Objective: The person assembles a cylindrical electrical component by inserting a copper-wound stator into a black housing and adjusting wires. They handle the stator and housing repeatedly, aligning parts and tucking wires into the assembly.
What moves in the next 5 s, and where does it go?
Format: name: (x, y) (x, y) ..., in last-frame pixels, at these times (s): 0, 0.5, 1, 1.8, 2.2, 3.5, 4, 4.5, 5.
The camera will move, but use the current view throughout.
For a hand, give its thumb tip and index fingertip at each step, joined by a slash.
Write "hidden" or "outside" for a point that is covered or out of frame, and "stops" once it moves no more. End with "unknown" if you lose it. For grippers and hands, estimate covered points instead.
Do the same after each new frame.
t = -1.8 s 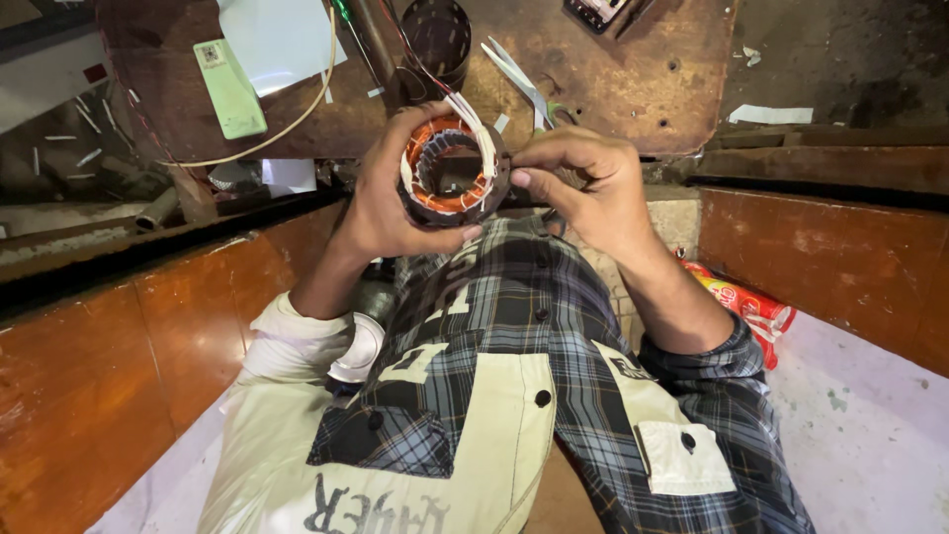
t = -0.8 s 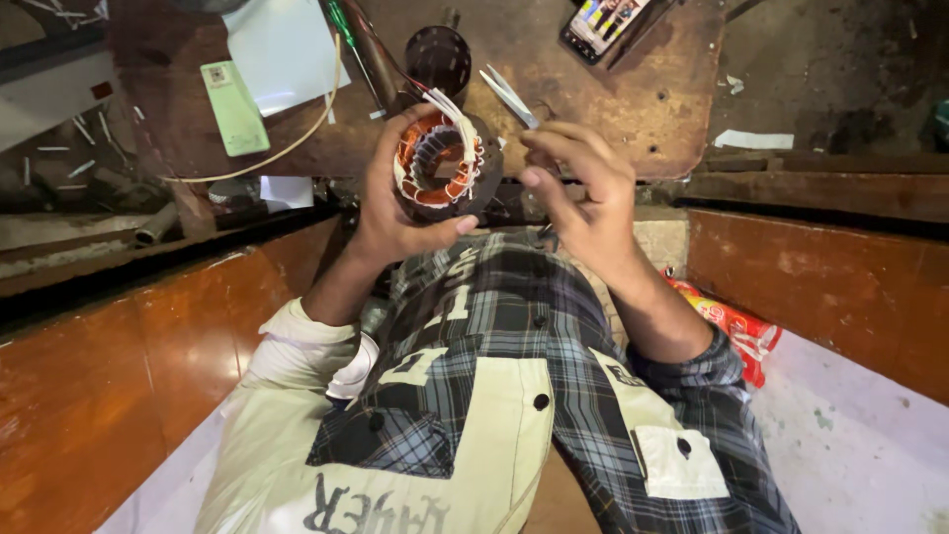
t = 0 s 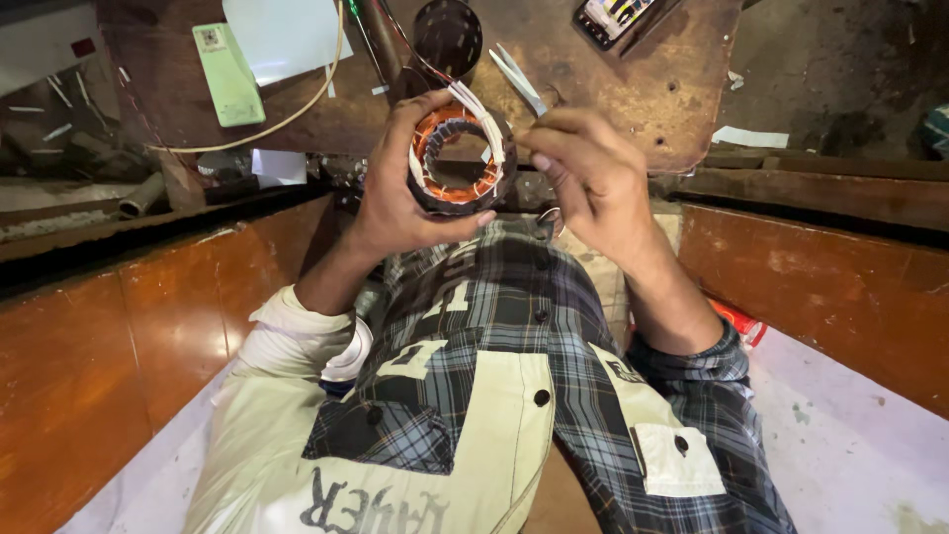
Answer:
copper-wound stator: (460, 157) (469, 168) (475, 177) (490, 161) (509, 166) (503, 152) (474, 170) (462, 179) (445, 165)
left hand: (486, 215)/(438, 94) (468, 218)/(478, 128) (463, 220)/(492, 144) (450, 163)/(513, 161) (452, 143)/(538, 163) (508, 206)/(506, 121) (493, 215)/(462, 130) (484, 221)/(454, 139) (462, 206)/(439, 143)
right hand: (555, 156)/(526, 138) (531, 180)/(532, 178) (530, 190)/(524, 175) (554, 174)/(557, 146) (559, 173)/(565, 143) (568, 169)/(572, 148) (529, 178)/(525, 164) (515, 197)/(512, 191) (493, 190)/(490, 176)

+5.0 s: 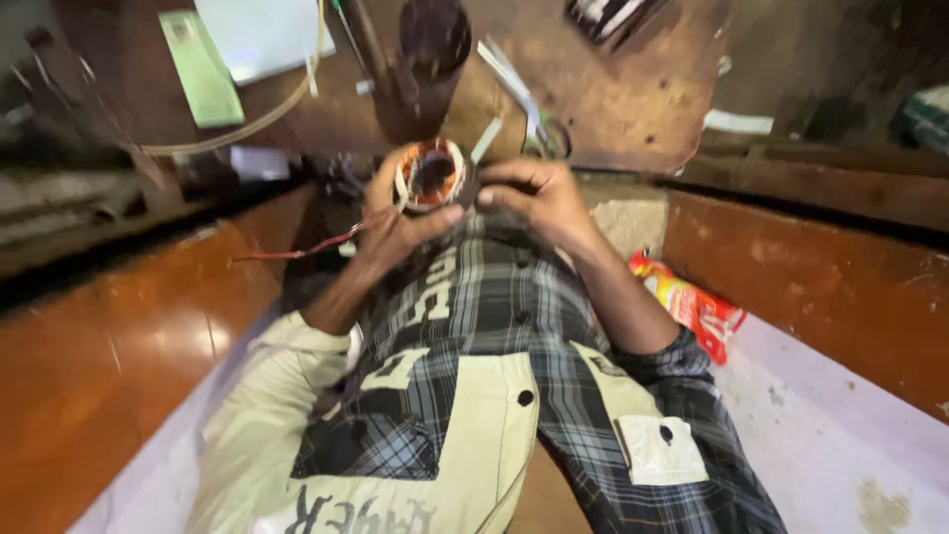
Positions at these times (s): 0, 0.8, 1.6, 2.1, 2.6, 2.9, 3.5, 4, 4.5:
copper-wound stator: (436, 178) (440, 180) (433, 188) (442, 185) (435, 185) (439, 182) (434, 154) (446, 103) (449, 107)
green-handled scissors: (529, 107) (529, 107) (529, 107) (529, 107) (529, 107) (529, 107) (517, 109) (549, 178) (516, 151)
left hand: (454, 220)/(429, 156) (456, 211)/(445, 161) (455, 219)/(431, 160) (459, 221)/(437, 161) (447, 213)/(436, 162) (456, 215)/(435, 157) (398, 152)/(451, 144) (428, 117)/(451, 96) (468, 139)/(461, 80)
right hand: (485, 202)/(481, 187) (487, 198)/(484, 188) (478, 203)/(473, 193) (482, 204)/(476, 201) (476, 207)/(475, 200) (492, 203)/(492, 191) (531, 156)/(541, 115) (513, 211)/(552, 135) (485, 219)/(528, 116)

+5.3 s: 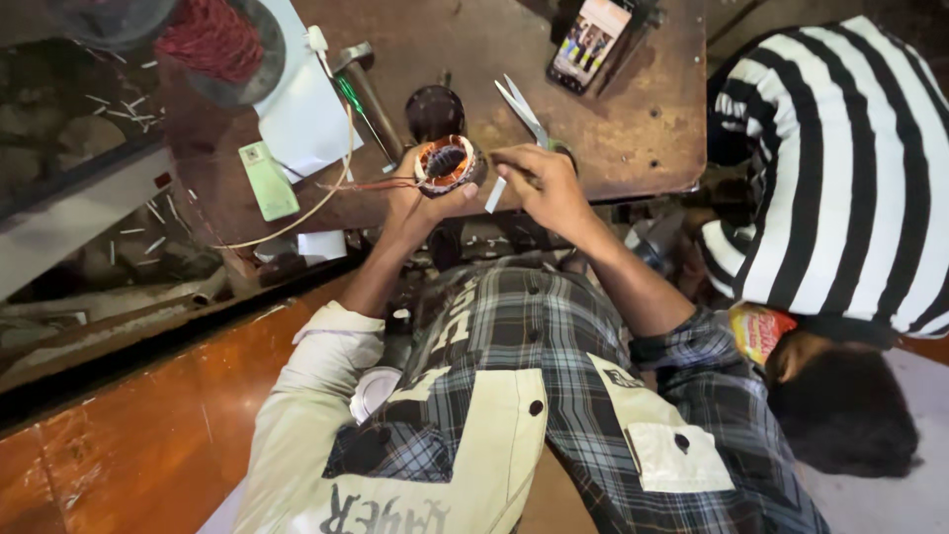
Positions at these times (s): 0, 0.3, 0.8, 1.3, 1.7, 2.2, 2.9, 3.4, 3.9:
copper-wound stator: (448, 165) (448, 191) (442, 207) (447, 226) (461, 227) (456, 210) (449, 209) (455, 214) (476, 208)
left hand: (468, 190)/(448, 149) (474, 220)/(435, 163) (466, 232)/(440, 187) (452, 243)/(457, 209) (471, 256)/(471, 217) (414, 210)/(473, 193) (458, 247)/(456, 182) (487, 249)/(440, 174) (508, 244)/(442, 163)
right hand: (509, 176)/(504, 158) (496, 201)/(486, 186) (485, 221)/(474, 180) (481, 222)/(478, 213) (522, 138)/(522, 134) (529, 172)/(529, 159) (493, 245)/(497, 201) (497, 251)/(500, 184) (526, 241)/(531, 175)

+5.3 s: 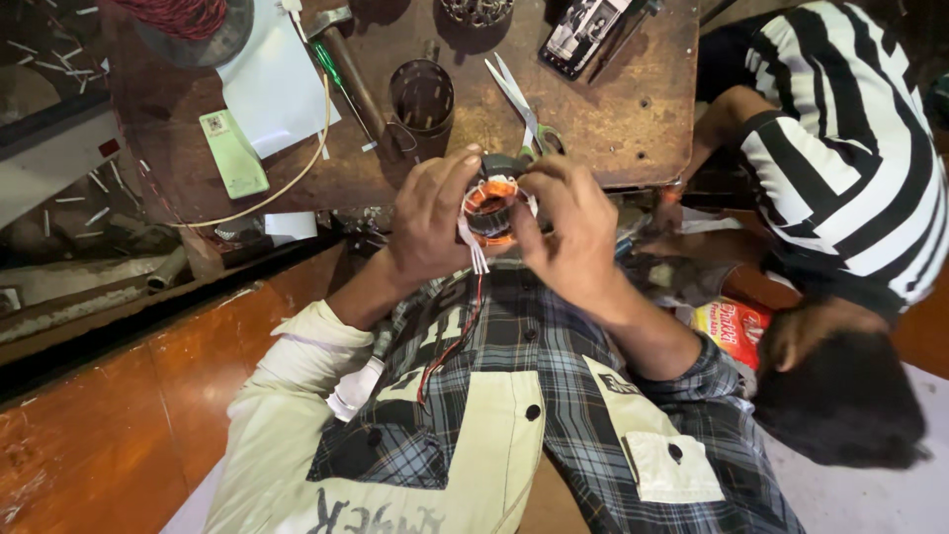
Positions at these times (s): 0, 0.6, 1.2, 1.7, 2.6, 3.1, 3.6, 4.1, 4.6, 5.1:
copper-wound stator: (494, 208) (484, 185) (537, 180) (629, 183) (683, 223) (675, 236) (535, 332) (458, 274) (461, 271) (468, 262)
black cylindrical motor housing: (423, 96) (423, 96) (423, 96) (419, 101) (316, 99) (305, 159) (399, 44) (475, 100) (504, 117) (500, 110)
left hand: (517, 236)/(469, 161) (518, 234)/(428, 116) (539, 213)/(521, 132) (457, 136)/(367, 84) (210, 114)/(345, 16) (178, 174)/(349, 40) (283, 34)/outside (399, 84)/(469, 59) (438, 91)/(494, 69) (435, 76)/(494, 62)
right hand: (517, 206)/(528, 182) (544, 208)/(539, 175) (504, 218)/(592, 142) (582, 200)/(682, 157) (626, 238)/(739, 209) (619, 256)/(728, 220) (550, 391)/(551, 249) (470, 337)/(446, 206) (474, 333)/(457, 209) (480, 326)/(464, 200)

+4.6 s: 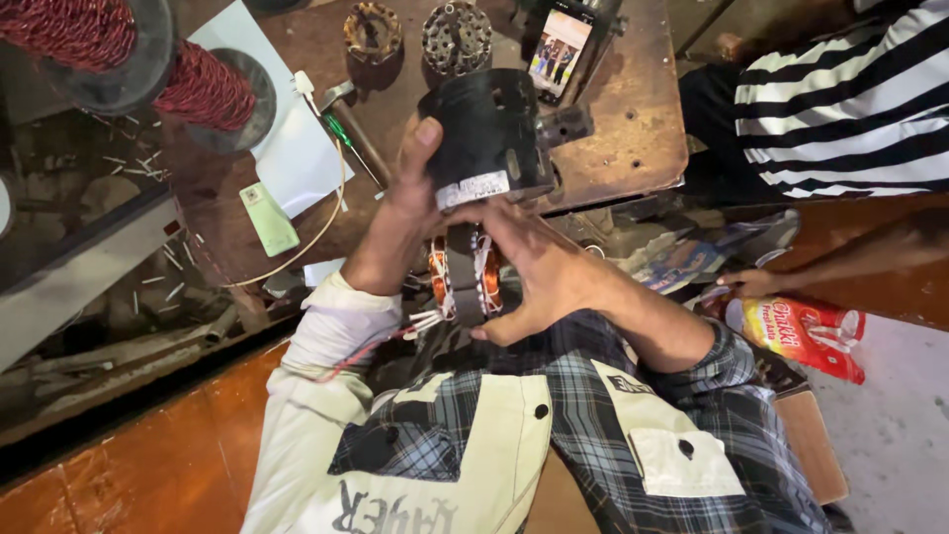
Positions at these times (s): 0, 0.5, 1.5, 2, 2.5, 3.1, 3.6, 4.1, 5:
copper-wound stator: (464, 274) (471, 267) (572, 195) (560, 189) (555, 196) (548, 202) (563, 226) stops
black cylindrical motor housing: (483, 138) (482, 135) (467, 155) (495, 168) (496, 175) (496, 179) (513, 211) (505, 213) (503, 225)
left hand: (426, 125)/(477, 103) (425, 115)/(478, 98) (428, 175)/(418, 118) (465, 185)/(440, 123) (465, 189)/(451, 133) (466, 193)/(470, 146) (490, 212)/(501, 178) (477, 215)/(500, 179) (485, 219)/(520, 196)
right hand: (484, 332)/(453, 220) (489, 325)/(460, 213) (541, 242)/(601, 146) (532, 231)/(572, 139) (527, 236)/(568, 145) (521, 237)/(566, 151) (535, 258)/(569, 175) (526, 262)/(564, 176) (533, 257)/(571, 186)

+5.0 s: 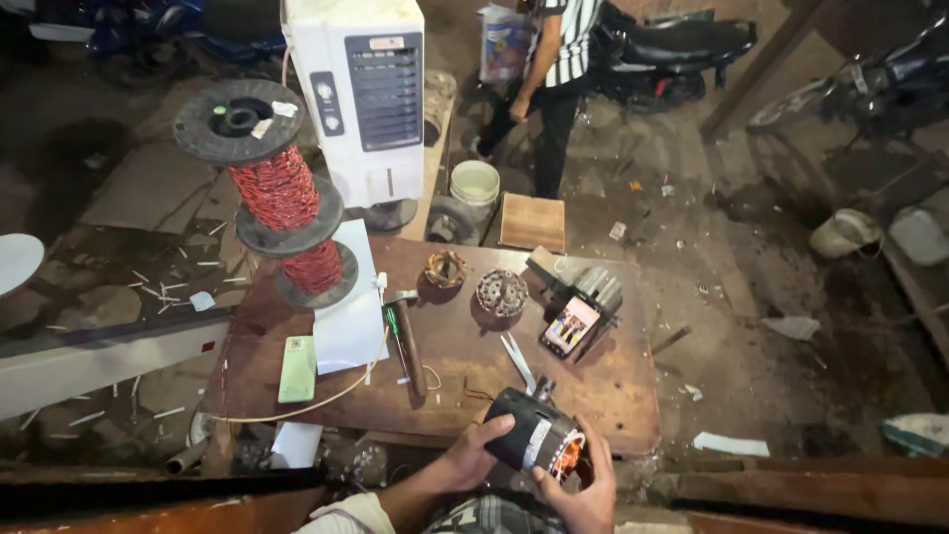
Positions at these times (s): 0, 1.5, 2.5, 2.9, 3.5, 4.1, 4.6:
copper-wound stator: (562, 451) (542, 493) (603, 493) (602, 492) (598, 490) (587, 490) (577, 490)
black cylindrical motor housing: (520, 430) (511, 469) (571, 465) (566, 467) (558, 474) (545, 478) (534, 483)
left hand: (509, 419)/(536, 412) (494, 436)/(522, 451) (514, 421)/(513, 407) (501, 412)/(498, 405) (540, 481)/(551, 475) (553, 506)/(572, 480) (546, 512)/(567, 498)
right hand: (537, 471)/(577, 415) (520, 532)/(556, 447) (563, 503)/(612, 453) (566, 498)/(608, 455) (567, 502)/(598, 453) (556, 508)/(586, 455) (549, 507)/(576, 455)

